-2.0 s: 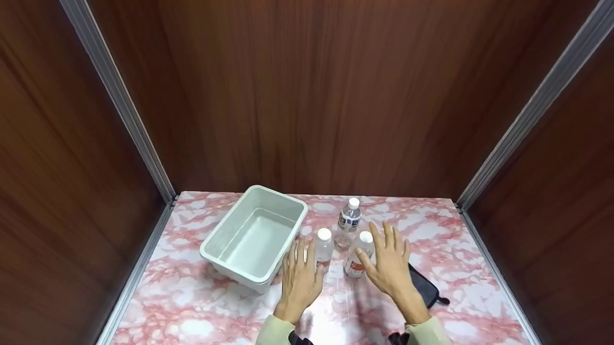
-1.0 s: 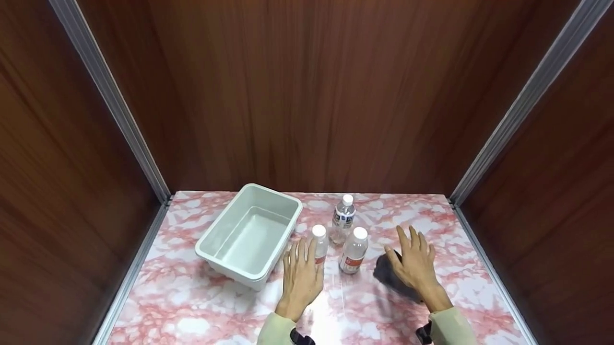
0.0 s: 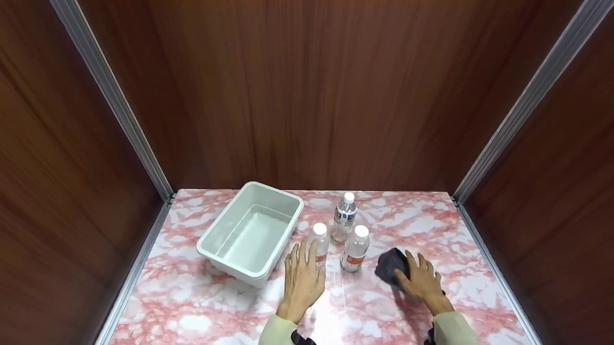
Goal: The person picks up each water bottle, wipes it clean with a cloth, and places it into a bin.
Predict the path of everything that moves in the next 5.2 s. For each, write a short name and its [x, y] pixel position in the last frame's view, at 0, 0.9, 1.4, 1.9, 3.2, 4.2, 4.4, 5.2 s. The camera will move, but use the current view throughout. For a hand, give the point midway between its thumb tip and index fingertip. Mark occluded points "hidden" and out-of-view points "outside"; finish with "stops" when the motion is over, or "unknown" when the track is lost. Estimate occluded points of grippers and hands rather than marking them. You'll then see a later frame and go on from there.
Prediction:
dark blue-gray cloth: [395, 269] [396, 268] [396, 267] [409, 253] [403, 213] [369, 207] [365, 208] [344, 214]
left hand: [324, 250] [325, 246] [324, 242] [324, 236] [325, 233] [327, 236] [329, 235] [323, 241]
right hand: [406, 258] [401, 268] [404, 266] [418, 252] [405, 212] [374, 207] [370, 208] [350, 210]

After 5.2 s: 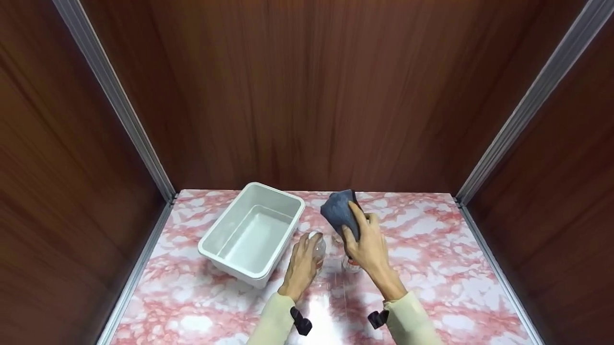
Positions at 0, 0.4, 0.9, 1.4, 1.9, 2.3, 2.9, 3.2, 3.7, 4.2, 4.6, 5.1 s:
dark blue-gray cloth: [342, 216] [332, 222] [329, 227] [327, 232] [327, 238] [326, 240] [325, 242] [326, 242] stops
right hand: [352, 211] [342, 217] [339, 222] [336, 227] [332, 230] [330, 234] [325, 239] [326, 241] [327, 243] stops

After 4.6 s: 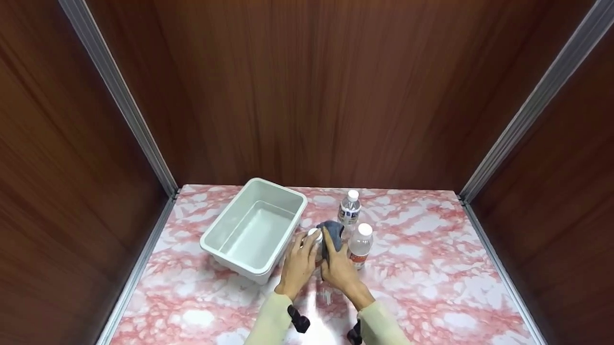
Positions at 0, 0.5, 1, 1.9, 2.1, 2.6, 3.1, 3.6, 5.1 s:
dark blue-gray cloth: [331, 241] [332, 242] [333, 247] [336, 254] [336, 244] [334, 231] [332, 238] [332, 243] [335, 254]
right hand: [329, 242] [330, 243] [332, 248] [334, 255] [336, 247] [337, 233] [332, 238] [331, 243] [332, 255]

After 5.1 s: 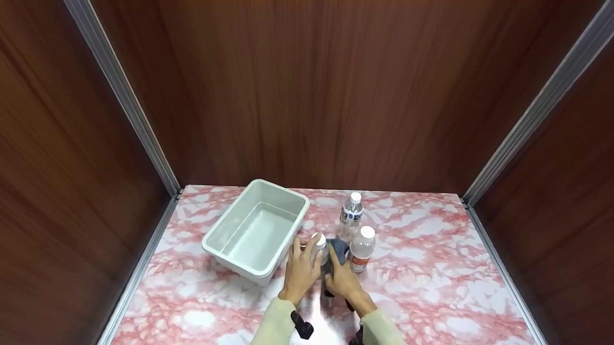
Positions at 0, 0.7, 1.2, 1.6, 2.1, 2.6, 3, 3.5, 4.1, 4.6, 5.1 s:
dark blue-gray cloth: [337, 257] [337, 259] [338, 244] [337, 243] [335, 245] [335, 246] [336, 250] [337, 256] [336, 262] stops
right hand: [334, 257] [337, 258] [339, 244] [336, 245] [334, 247] [333, 247] [333, 251] [333, 257] [332, 261] stops

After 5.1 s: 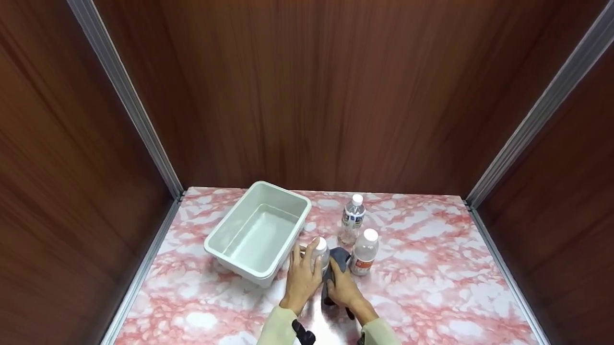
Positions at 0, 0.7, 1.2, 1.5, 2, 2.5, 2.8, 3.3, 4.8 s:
dark blue-gray cloth: [338, 265] [338, 249] [339, 240] [337, 247] [335, 258] [331, 268] [332, 271] [331, 275] [333, 266]
clear water bottle with white cap and red label: [321, 259] [321, 260] [320, 261] [319, 262] [315, 262] [314, 263] [314, 261] [315, 248] [272, 210]
left hand: [324, 244] [324, 244] [324, 245] [325, 245] [322, 246] [320, 247] [322, 244] [321, 231] [277, 192]
right hand: [334, 266] [339, 250] [340, 241] [339, 248] [336, 258] [338, 263] [339, 259] [339, 249] [294, 237]

